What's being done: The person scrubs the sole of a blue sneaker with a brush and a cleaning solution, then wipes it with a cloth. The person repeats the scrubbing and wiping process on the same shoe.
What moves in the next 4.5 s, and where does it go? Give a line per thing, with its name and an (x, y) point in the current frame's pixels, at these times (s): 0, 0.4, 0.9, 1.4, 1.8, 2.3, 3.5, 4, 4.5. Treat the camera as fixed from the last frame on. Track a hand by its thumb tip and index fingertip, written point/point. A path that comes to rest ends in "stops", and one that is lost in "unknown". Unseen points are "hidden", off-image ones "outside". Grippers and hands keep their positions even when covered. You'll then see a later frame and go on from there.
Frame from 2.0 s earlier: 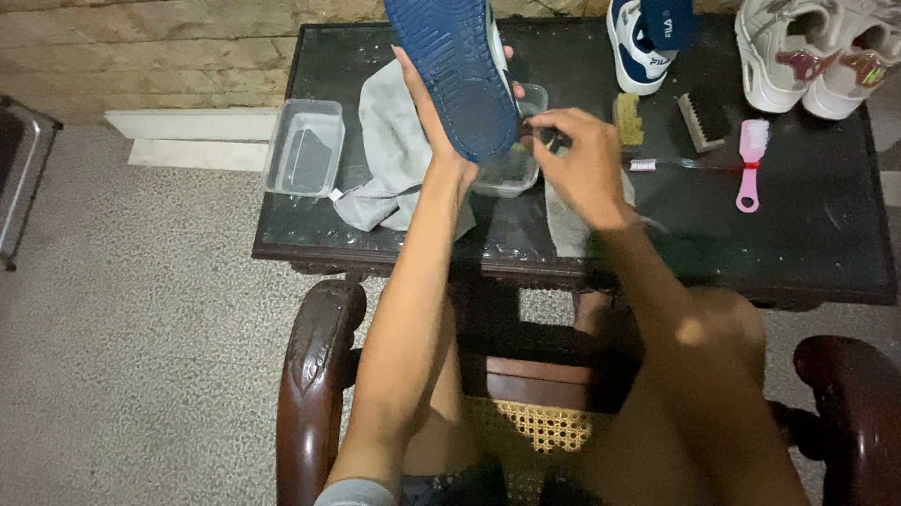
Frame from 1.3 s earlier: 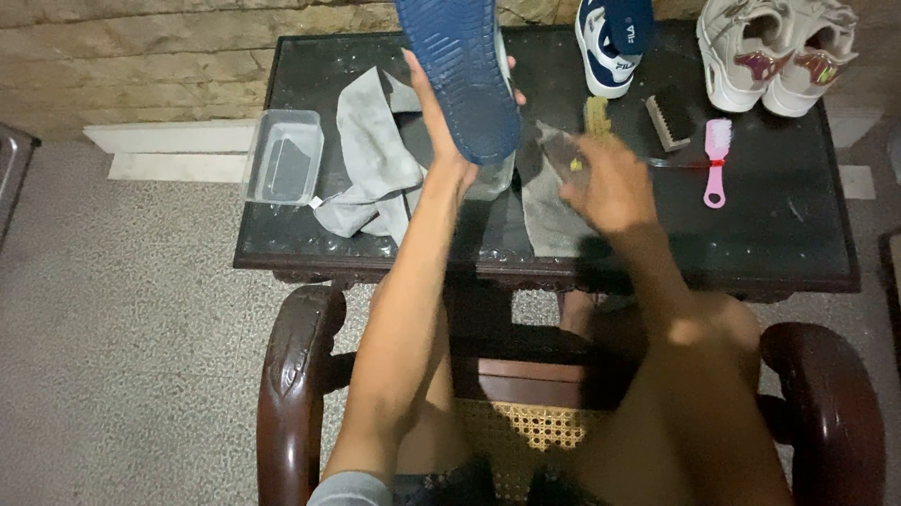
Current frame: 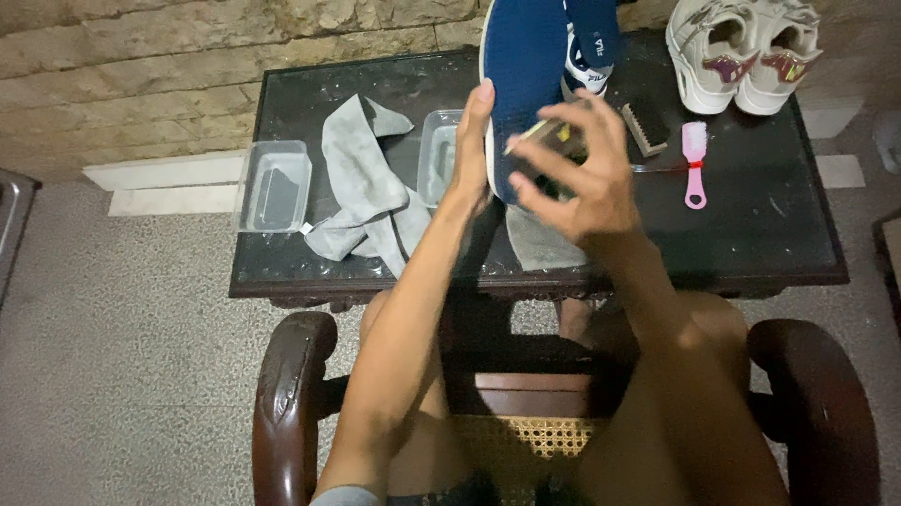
blue-soled sneaker: (525, 82) (549, 91) (569, 90) (570, 85) (562, 95) (563, 94) (557, 92) (545, 85) (560, 88)
wooden scrub brush with yellow logo: (550, 138) (528, 168) (593, 102) (590, 107) (581, 110) (586, 108) (586, 101) (537, 150) (565, 139)
left hand: (486, 91)/(509, 85) (511, 91)/(556, 114) (530, 92)/(540, 109) (532, 97)/(543, 111) (524, 96)/(531, 117) (527, 101)/(534, 118) (519, 94)/(527, 104) (515, 93)/(517, 111) (518, 92)/(518, 118)
right hand: (518, 170)/(515, 144) (504, 206)/(492, 196) (540, 127)/(551, 108) (544, 138)/(547, 117) (535, 133)/(540, 120) (535, 125)/(540, 109) (533, 118)/(537, 108) (498, 190)/(502, 176) (522, 166)/(527, 165)

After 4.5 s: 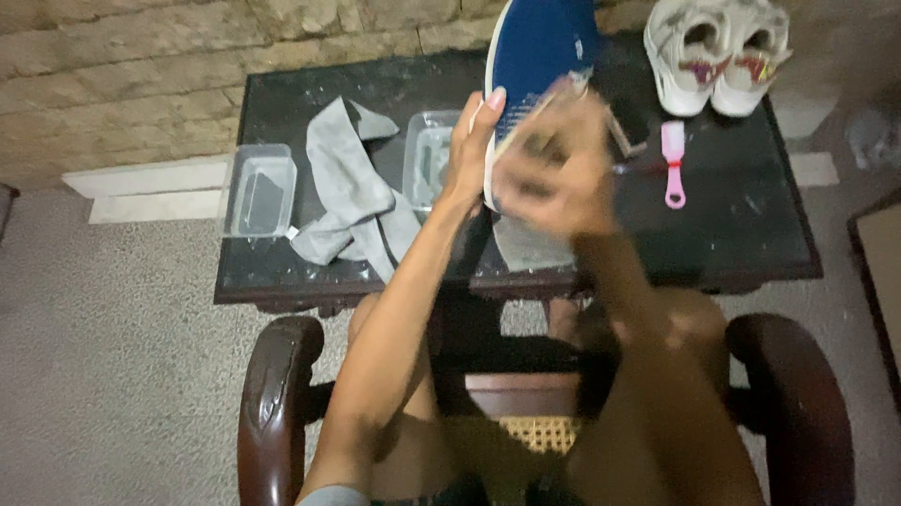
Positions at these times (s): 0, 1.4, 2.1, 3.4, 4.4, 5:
blue-soled sneaker: (536, 93) (541, 96) (538, 92) (545, 106) (556, 103) (546, 103)
wooden scrub brush with yellow logo: (542, 142) (596, 103) (519, 163) (564, 149) (540, 182) (535, 177)
left hand: (496, 98)/(497, 122) (499, 113)/(514, 99) (517, 111)/(526, 109) (503, 118)/(523, 89) (521, 109)/(538, 113) (511, 111)/(535, 101)
right hand: (501, 169)/(506, 167) (530, 129)/(536, 112) (483, 175)/(489, 164) (499, 168)/(507, 148) (500, 180)/(512, 184) (496, 179)/(500, 173)

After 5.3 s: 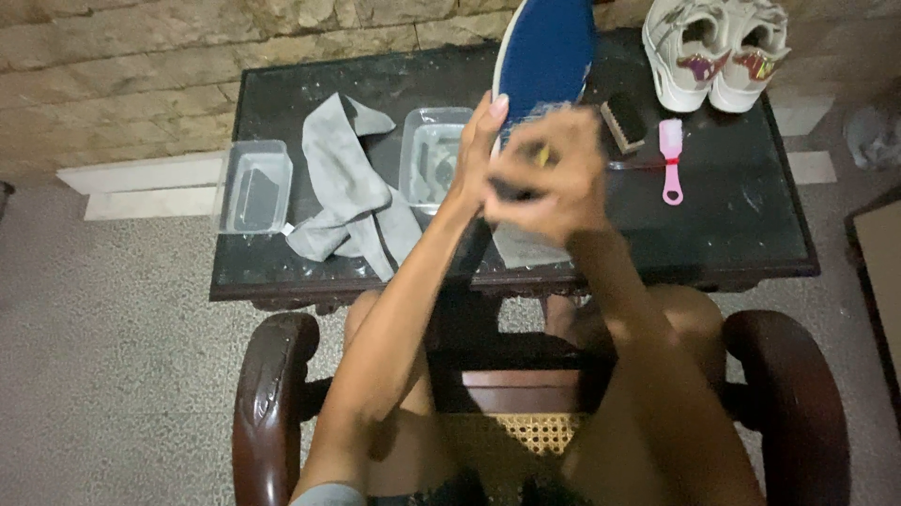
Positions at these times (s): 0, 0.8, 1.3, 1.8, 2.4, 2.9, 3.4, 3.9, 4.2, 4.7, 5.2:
blue-soled sneaker: (541, 96) (538, 99) (529, 94) (539, 97) (533, 93) (531, 94) (516, 96) (539, 99) (539, 101) (535, 95) (540, 101)
wooden scrub brush with yellow logo: (534, 164) (561, 126) (522, 181) (580, 101) (535, 152) (557, 133) (513, 179) (552, 130) (563, 115) (518, 182) (553, 134)
left hand: (504, 107)/(527, 98) (498, 112)/(524, 95) (494, 103)/(518, 104) (497, 104)/(520, 97) (490, 99)/(513, 89) (492, 101)/(516, 90) (485, 89)/(503, 97) (504, 96)/(511, 100) (503, 102)/(521, 103) (503, 95)/(522, 102) (508, 104)/(523, 106)
right hand: (489, 170)/(492, 161) (503, 139)/(509, 131) (485, 179)/(492, 178) (519, 123)/(519, 112) (483, 171)/(488, 161) (496, 138)/(504, 126) (470, 185)/(475, 175) (499, 141)/(502, 133) (506, 124)/(508, 115) (479, 180)/(488, 175) (499, 141)/(502, 132)

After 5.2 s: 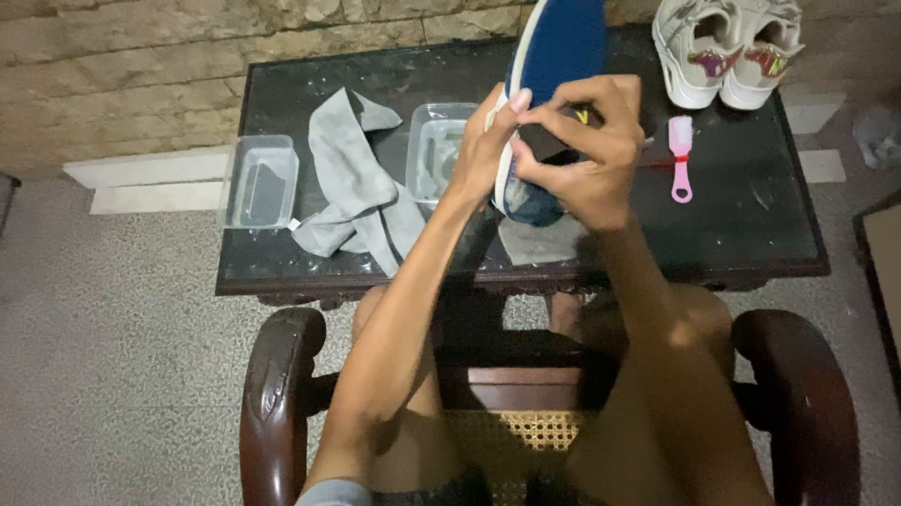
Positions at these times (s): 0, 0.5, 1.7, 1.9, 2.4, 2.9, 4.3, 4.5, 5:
blue-soled sneaker: (552, 96) (547, 90) (554, 107) (543, 98) (550, 99) (544, 81) (371, 87) (374, 90) (395, 85)
wooden scrub brush with yellow logo: (566, 129) (530, 179) (579, 101) (540, 161) (566, 122) (546, 167) (458, 168) (453, 166) (482, 159)
left hand: (520, 98)/(535, 101) (509, 91)/(521, 87) (520, 103)/(539, 105) (514, 95)/(533, 104) (518, 96)/(535, 99) (504, 91)/(527, 90) (321, 90)/(360, 62) (325, 90)/(363, 64) (349, 84)/(385, 61)
right hand: (510, 135)/(514, 126) (487, 179)/(496, 171) (527, 110)/(528, 97) (498, 159)/(502, 149) (512, 130)/(514, 118) (504, 160)/(506, 156) (463, 181)/(446, 162) (466, 187)/(447, 173) (484, 173)/(469, 148)

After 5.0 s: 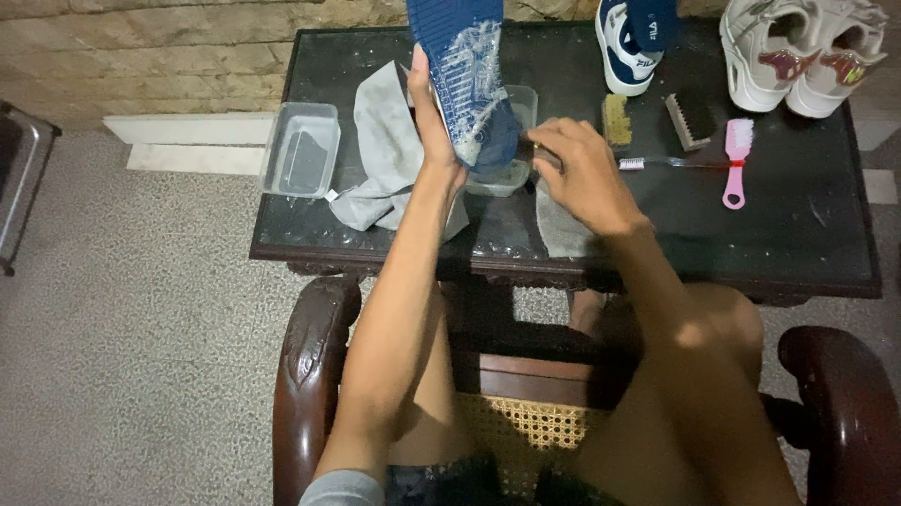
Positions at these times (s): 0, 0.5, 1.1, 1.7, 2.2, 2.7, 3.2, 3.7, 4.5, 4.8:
blue-soled sneaker: (463, 63) (480, 65) (528, 72) (558, 83) (589, 83) (572, 69) (583, 75) (601, 80) (570, 68) (575, 68)
wooden scrub brush with yellow logo: (538, 148) (553, 150) (582, 120) (601, 140) (632, 131) (605, 160) (587, 195) (625, 146) stops
left hand: (418, 58)/(454, 37) (438, 59)/(480, 37) (488, 74)/(534, 70) (526, 82)/(564, 76) (552, 79)/(580, 78) (537, 68)/(576, 73) (551, 64)/(572, 69) (563, 71)/(580, 78) (537, 63)/(575, 72) (537, 58)/(586, 63)
right hand: (538, 163)/(526, 135) (552, 167)/(542, 132) (576, 150)/(579, 90) (577, 161)/(569, 113) (575, 146)/(583, 125) (555, 163)/(562, 156) (550, 187)/(556, 185) (570, 150)/(572, 144) (569, 157)/(570, 152) (573, 156)/(571, 155)

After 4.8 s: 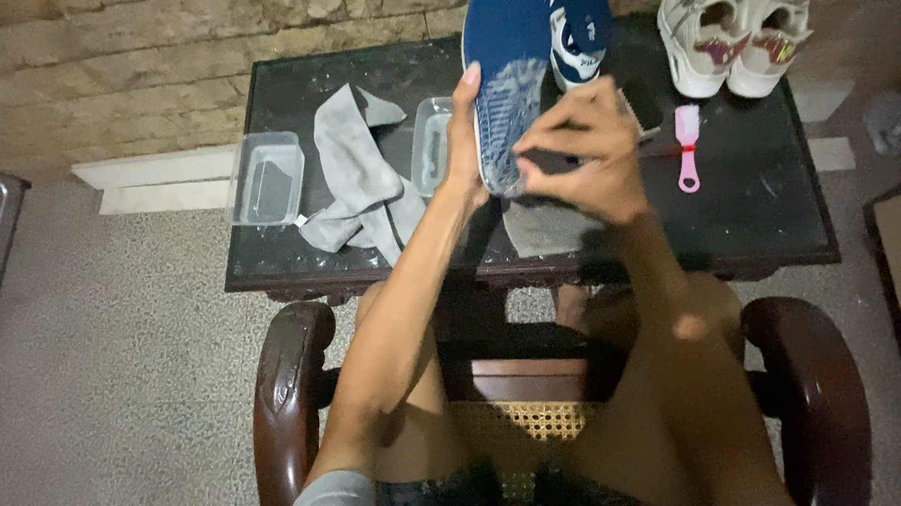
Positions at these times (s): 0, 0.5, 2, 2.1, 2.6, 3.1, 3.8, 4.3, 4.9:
blue-soled sneaker: (507, 76) (496, 85) (507, 91) (525, 78) (509, 96) (505, 67) (495, 83) (512, 72) (523, 87)
wooden scrub brush with yellow logo: (560, 145) (539, 186) (512, 197) (528, 155) (526, 184) (549, 159) (530, 193) (559, 151) (569, 149)
left hand: (469, 71)/(518, 71) (461, 71)/(516, 74) (480, 68)/(506, 81) (490, 73)/(511, 80) (472, 76)/(511, 91) (478, 67)/(501, 71) (463, 72)/(493, 79) (482, 67)/(504, 67) (491, 81)/(521, 86)
right hand: (513, 160)/(509, 160) (501, 183)/(500, 183) (481, 195)/(477, 195) (489, 169)/(490, 168) (490, 176)/(488, 178) (508, 158)/(505, 156) (498, 182)/(491, 185) (516, 153)/(515, 149) (523, 150)/(517, 148)

